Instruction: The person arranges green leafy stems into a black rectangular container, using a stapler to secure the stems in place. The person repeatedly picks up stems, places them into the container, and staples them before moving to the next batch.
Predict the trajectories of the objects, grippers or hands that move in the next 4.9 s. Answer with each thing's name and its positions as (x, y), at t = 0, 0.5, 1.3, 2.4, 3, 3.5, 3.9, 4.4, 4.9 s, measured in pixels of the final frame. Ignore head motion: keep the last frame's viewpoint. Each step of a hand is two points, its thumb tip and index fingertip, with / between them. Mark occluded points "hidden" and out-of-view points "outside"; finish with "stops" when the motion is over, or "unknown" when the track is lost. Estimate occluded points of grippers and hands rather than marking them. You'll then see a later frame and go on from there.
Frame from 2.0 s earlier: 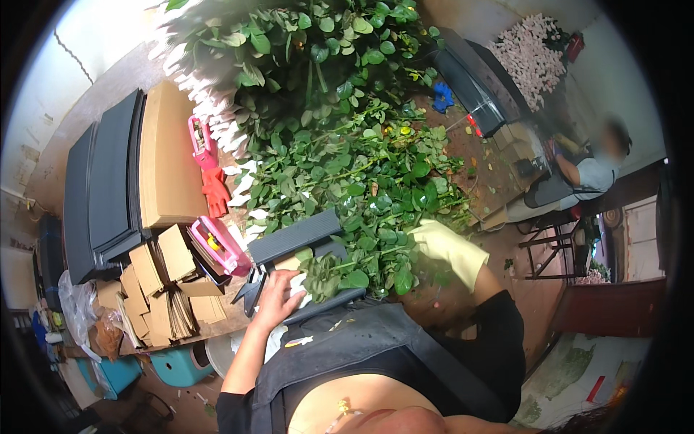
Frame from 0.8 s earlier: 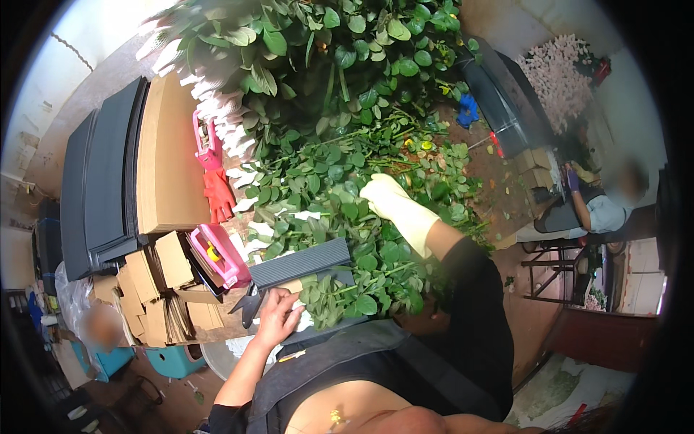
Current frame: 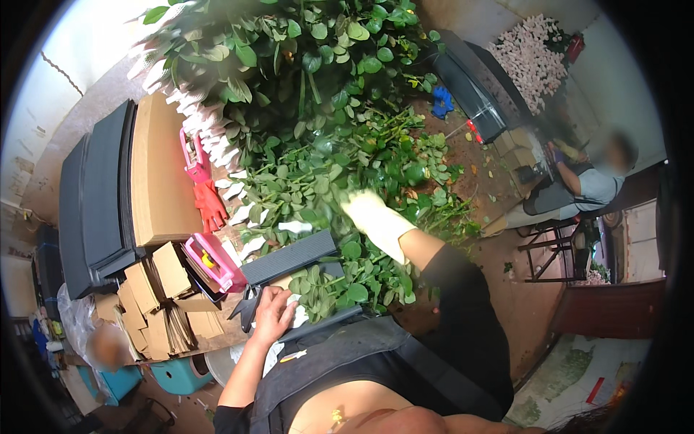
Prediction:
leafy rose stem: hidden (321, 162) (321, 143) (340, 150) (364, 247) (360, 247) hidden hidden hidden
left hand: (294, 305)/(289, 295) (293, 304)/(288, 294) (296, 306)/(290, 293) (295, 305)/(292, 295) (296, 297)/(270, 274) (303, 291)/(289, 269) (307, 285)/(288, 260) (253, 368)/(217, 324) (313, 384)/(308, 326)
right hand: (351, 210)/(344, 199) (323, 168)/(321, 164) (330, 154)/(328, 151) (348, 142)/(343, 138) (390, 238)/(389, 237) (392, 245)/(384, 230) (337, 292)/(331, 285) (252, 326)/(236, 320) (256, 380)/(216, 361)

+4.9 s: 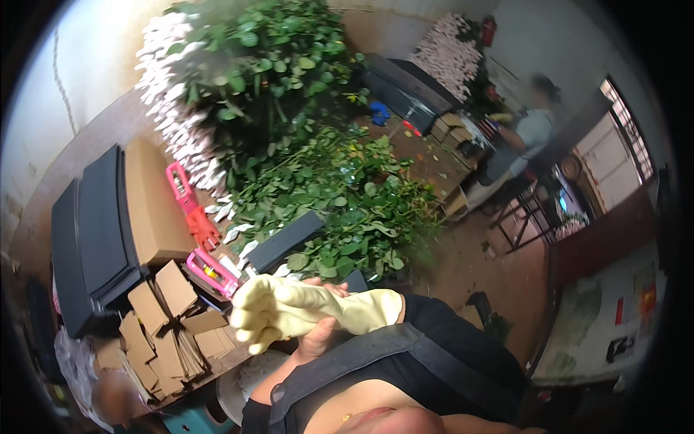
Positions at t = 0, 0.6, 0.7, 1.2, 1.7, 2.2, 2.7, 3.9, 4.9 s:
metal pruning shears: hidden hidden (451, 184) (451, 184) (441, 163) (486, 119) (463, 104) (283, 33) (283, 42)
left hand: (334, 323)/(315, 274) (395, 304)/(391, 296) (397, 300)/(391, 291) (372, 274)/(364, 264) (368, 271)/(362, 263) (400, 217)/(388, 190) (368, 179)/(360, 178) (197, 103)/(195, 44) (186, 102)/(190, 44)
right hand: (281, 289)/(239, 293) (461, 230)/(454, 226) (460, 222)/(457, 213) (423, 191)/(425, 187) (427, 193)/(427, 192) (451, 161)/(446, 151) (381, 177)/(357, 141) (291, 48)/(288, 43) (288, 63)/(288, 56)

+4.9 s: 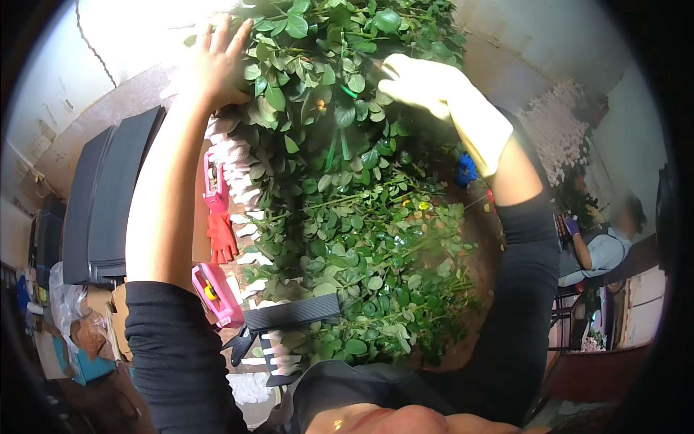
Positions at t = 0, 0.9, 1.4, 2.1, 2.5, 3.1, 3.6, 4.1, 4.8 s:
metal pruning shears: (381, 66) (357, 125) (368, 119) (360, 111) (358, 151) (354, 226) (480, 218) (476, 257) (476, 257)
green plastic binding strap: (339, 143) (339, 143) (339, 143) (339, 143) (339, 143) (341, 178) (349, 164) stops
left hand: (235, 95)/(252, 19) (256, 78)/(261, 16) (253, 77)/(247, 34) (252, 79)/(243, 39) (240, 78)/(238, 39) (252, 76)/(240, 28) (235, 70)/(239, 6) (235, 66)/(253, 41) (262, 268)/(266, 251)
right hand: (384, 87)/(387, 75) (367, 137)/(374, 124) (374, 129)/(383, 116) (370, 121)/(378, 118) (367, 127)/(369, 122) (360, 207)/(352, 200) (482, 225)/(482, 223) (476, 218)/(483, 198) (393, 309)/(384, 288)

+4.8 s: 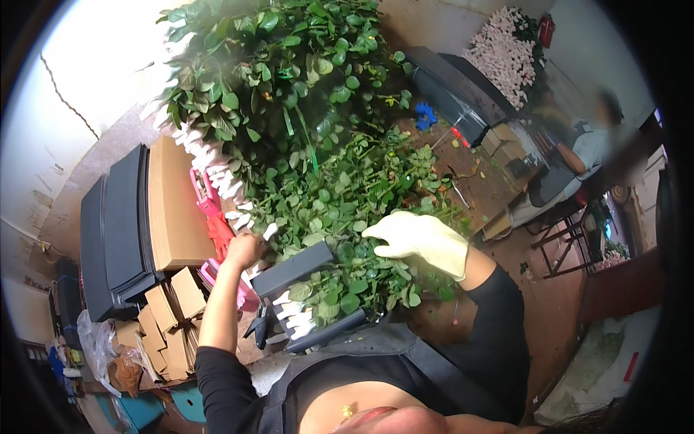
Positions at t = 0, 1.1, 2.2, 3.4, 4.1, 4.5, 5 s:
leafy rose stem: (336, 233) (321, 161) (352, 185) (346, 263) stops
white mesh bud sleeve: (269, 231) (240, 191) (276, 210) (289, 290) (286, 293) (277, 302) (266, 309)
left hand: (264, 249)/(263, 234) (301, 303)/(295, 290) (306, 300)/(294, 286) (300, 294)/(292, 291) (288, 293)/(290, 297) (288, 293)/(294, 301) (259, 314)/(267, 315)
right hand: (381, 245)/(370, 230) (347, 150)/(336, 143) (377, 179)/(366, 172) (320, 283)/(324, 275) stops

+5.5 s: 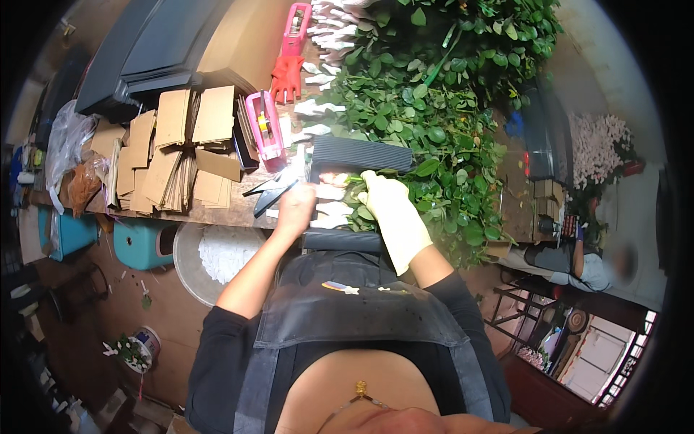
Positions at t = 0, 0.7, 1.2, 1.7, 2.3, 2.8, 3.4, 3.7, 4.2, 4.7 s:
white mesh bud sleeve: hidden hidden (282, 213) (295, 250) (189, 259) hidden hidden hidden hidden hidden
white mesh bud sleeve: (327, 192) (298, 204) (278, 241) (303, 247) hidden hidden hidden hidden hidden hidden
white mesh bud sleeve: (333, 208) (325, 208) (284, 214) (293, 254) hidden hidden hidden hidden hidden hidden
left hand: (308, 185)/(305, 194) (314, 201)/(308, 211) (296, 218)/(286, 215) (321, 213)/(319, 225) (249, 257)/(239, 249) (325, 222)/(319, 185) (327, 228)/(321, 186) (333, 218)/(323, 190) (336, 216)/(329, 190) (335, 207)/(323, 187)
right hand: (358, 196)/(368, 177) (353, 211)/(357, 207) (350, 220)/(356, 211) (348, 220)/(350, 220) (352, 224)/(353, 222) (356, 229)/(351, 225) (338, 212)/(339, 208) (349, 211)/(351, 203) (343, 204)/(350, 196) (344, 191)/(351, 188)

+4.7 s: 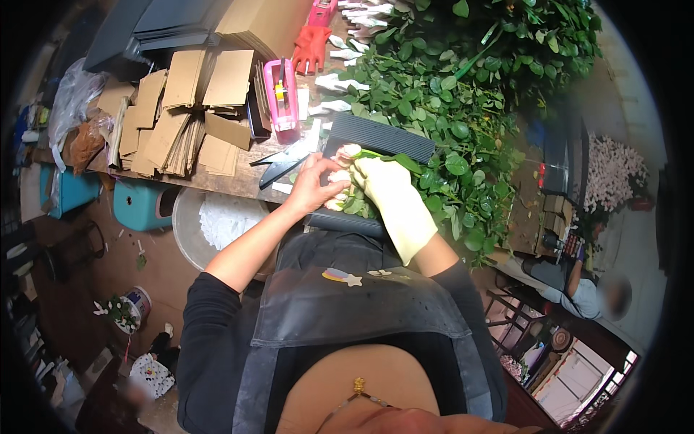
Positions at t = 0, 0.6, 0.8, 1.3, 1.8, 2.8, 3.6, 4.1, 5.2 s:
small brown cardboard piece: (228, 131) (228, 131) (228, 131) (228, 131) (219, 124) (401, 189) (357, 181) (359, 179) (372, 161)
left hand: (345, 188)/(335, 166) (347, 170)/(341, 163) (345, 169)/(337, 158) (348, 169)/(340, 161) (248, 140)/(253, 119) (345, 166)/(322, 120) (318, 149)/(302, 119) (353, 199)/(363, 164) (354, 156)/(348, 159)
right hand: (357, 173)/(365, 171) (364, 186)/(364, 184) (380, 181)/(369, 163) (356, 168)/(351, 155) (382, 177)/(379, 150) (406, 199)/(405, 203) (368, 183)/(371, 188) (367, 179)/(371, 190) (369, 180)/(374, 165)

